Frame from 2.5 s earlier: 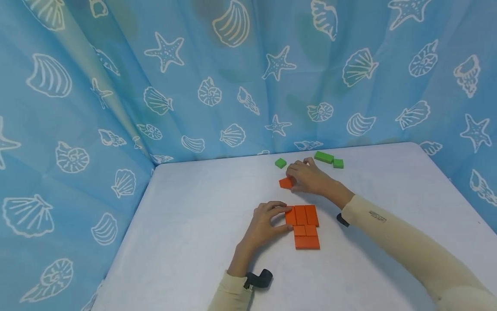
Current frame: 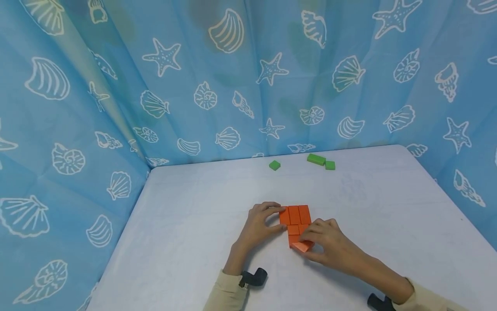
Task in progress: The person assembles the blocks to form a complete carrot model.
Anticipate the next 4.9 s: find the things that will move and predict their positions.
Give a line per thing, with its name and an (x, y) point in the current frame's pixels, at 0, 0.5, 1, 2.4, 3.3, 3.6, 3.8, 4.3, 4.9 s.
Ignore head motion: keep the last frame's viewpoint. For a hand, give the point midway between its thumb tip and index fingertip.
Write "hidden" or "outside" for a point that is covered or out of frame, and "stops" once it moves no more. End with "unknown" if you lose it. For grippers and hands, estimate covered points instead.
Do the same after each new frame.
long green rectangular block: (316, 159) (316, 159) (316, 159) (316, 159) (301, 174) (295, 188) (293, 196) (293, 199) (291, 200)
right hand: (303, 246) (300, 249) (301, 249) (319, 158) (307, 175) (302, 188) (300, 195) (301, 198) (300, 199)

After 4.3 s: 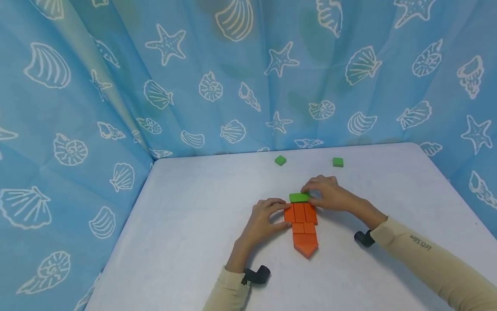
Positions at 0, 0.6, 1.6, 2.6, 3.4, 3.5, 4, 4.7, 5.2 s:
small green square block: (280, 160) (280, 160) (280, 160) (277, 163) (282, 188) (282, 189) stops
right hand: (307, 196) (306, 197) (292, 163) (281, 164) (285, 188) (285, 189) (286, 193) (297, 182) (313, 172)

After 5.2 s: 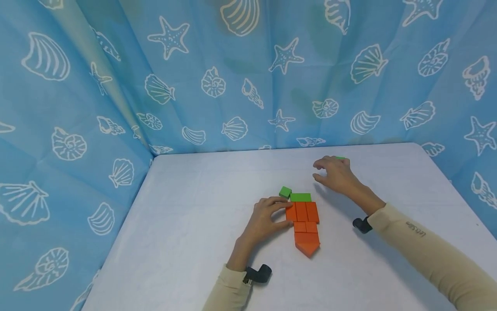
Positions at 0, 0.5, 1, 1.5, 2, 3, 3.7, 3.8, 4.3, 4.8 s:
small green square block: (340, 161) (340, 161) (340, 161) (339, 161) (335, 165) (324, 176) (317, 183) (317, 184) (314, 186) (313, 189)
right hand: (315, 171) (328, 165) (339, 160) (341, 161) (336, 164) (327, 176) (320, 182) (319, 183) (317, 186) (316, 189)

